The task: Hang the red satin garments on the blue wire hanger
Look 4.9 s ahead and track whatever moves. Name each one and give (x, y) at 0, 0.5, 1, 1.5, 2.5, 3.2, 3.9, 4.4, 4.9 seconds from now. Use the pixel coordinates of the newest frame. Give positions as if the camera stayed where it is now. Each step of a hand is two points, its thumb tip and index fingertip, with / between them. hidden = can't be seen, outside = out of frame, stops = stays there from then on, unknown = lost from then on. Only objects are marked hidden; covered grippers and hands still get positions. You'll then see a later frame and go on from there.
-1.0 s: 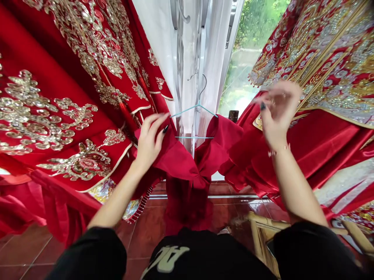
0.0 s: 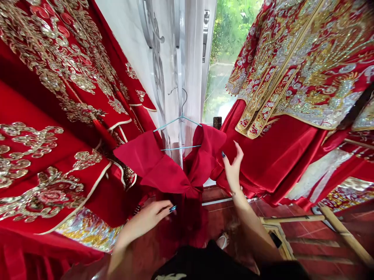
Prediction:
red satin dress: (182, 187) (180, 182) (179, 183) (180, 183) (185, 184) (182, 182) (189, 215) (197, 210) (194, 211)
left hand: (174, 199)/(181, 202) (151, 146)/(151, 124) (147, 148)/(151, 130) (144, 148)/(149, 129) (141, 138)/(147, 127) (118, 134)/(123, 128) (149, 236)/(151, 236) unknown
right hand: (222, 156)/(232, 144) (212, 137)/(210, 126) (210, 138)/(209, 127) (217, 136)/(212, 132) (221, 142)/(217, 138) (234, 148)/(237, 146) (213, 181)/(216, 179) (215, 183)/(216, 177) (213, 184)/(215, 177)

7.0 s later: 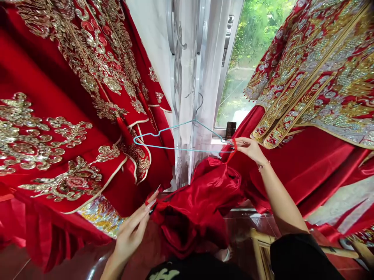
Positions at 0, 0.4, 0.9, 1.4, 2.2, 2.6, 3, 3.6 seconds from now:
red satin dress: (198, 204) (182, 207) (175, 203) (180, 202) (186, 200) (186, 202) (186, 200) (183, 193)
left hand: (148, 215)/(153, 205) (131, 192)/(116, 174) (131, 155)/(114, 132) (161, 124)/(164, 116) (151, 206)/(152, 207) (138, 193)/(134, 198) (129, 180)/(132, 177) (142, 139)/(141, 131)
right hand: (232, 148)/(230, 142) (228, 146)/(224, 143) (229, 144)/(227, 143) (225, 146)/(224, 146) (227, 180)/(228, 182) (241, 171)/(239, 169) (236, 159)/(240, 151) (238, 150)/(239, 145)

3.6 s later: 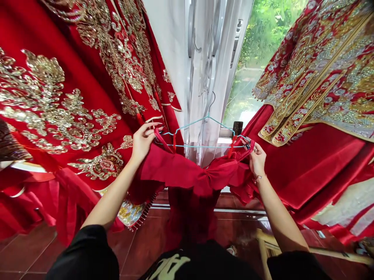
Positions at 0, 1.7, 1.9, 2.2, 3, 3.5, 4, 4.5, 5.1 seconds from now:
red satin dress: (194, 183) (196, 181) (195, 185) (196, 181) (199, 177) (202, 175) (201, 179) (201, 182) (202, 178)
left hand: (160, 132)/(158, 125) (163, 162)/(156, 166) unknown
right hand: (247, 146)/(248, 141) (241, 149)/(240, 147) (240, 153)/(240, 151) (245, 144)/(244, 136) (244, 138)/(240, 138) (244, 146)/(241, 149) (247, 147)/(248, 151) stops

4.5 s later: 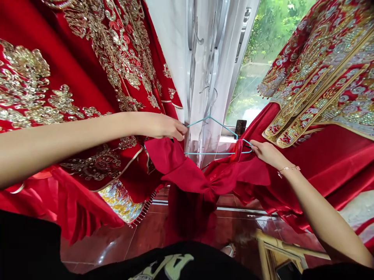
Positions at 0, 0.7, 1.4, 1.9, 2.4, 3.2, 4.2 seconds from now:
red satin dress: (199, 185) (200, 181) (199, 181) (202, 183) (199, 183) (204, 178) (204, 182)
left hand: (173, 136)/(175, 144) (176, 130)/(172, 134) (176, 140)/(178, 139) (186, 136)/(181, 140) (196, 134)/(192, 133) (193, 128)/(193, 126) (241, 140)/(242, 143)
right hand: (251, 147)/(250, 150) (251, 148)/(250, 152) (253, 148)/(252, 151) (252, 149)/(252, 153) (248, 151)/(248, 155) (255, 135)/(249, 121) (240, 122)/(233, 113)

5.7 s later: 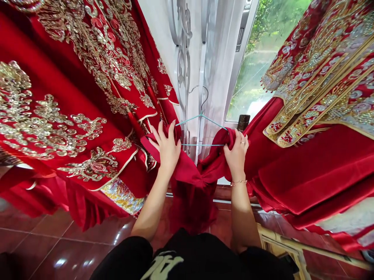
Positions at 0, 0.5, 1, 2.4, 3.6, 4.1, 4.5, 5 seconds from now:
red satin dress: (196, 177) (199, 179) (200, 183) (191, 196) (207, 215) (203, 211) (198, 203) (199, 207)
left hand: (175, 142)/(173, 122) (164, 142)/(168, 123) (165, 142)/(167, 124) (142, 153)/(153, 149) (175, 194)/(174, 193) (199, 194)/(198, 188) (202, 185)/(198, 194) (198, 185)/(196, 196)
right hand: (227, 145)/(234, 130) (234, 146)/(233, 132) (235, 148)/(231, 136) (241, 173)/(248, 174) (238, 200)/(244, 196) (218, 192)/(221, 180) (209, 192)/(211, 179) (235, 195)/(232, 185)

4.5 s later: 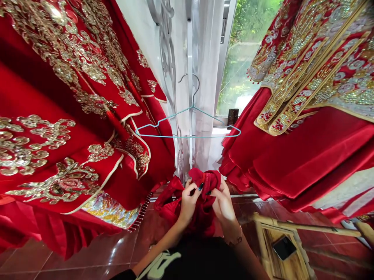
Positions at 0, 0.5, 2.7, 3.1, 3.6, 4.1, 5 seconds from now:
red satin dress: (199, 204) (200, 208) (178, 198) (185, 195) (189, 191) (188, 193) (190, 184)
blue wire hanger: (192, 121) (192, 121) (195, 131) (190, 130) stops
left hand: (200, 184)/(197, 194) (197, 185)/(196, 196) (124, 109)/(129, 104) (135, 108)/(137, 109) (155, 197)/(158, 198) (144, 190)/(143, 190) (129, 141)/(121, 137)
right hand: (209, 191)/(210, 177) (235, 189)/(231, 179) (234, 140)/(234, 142) (230, 140)/(226, 140) (223, 179)/(219, 173) (229, 179)/(226, 179) (239, 145)/(244, 131)

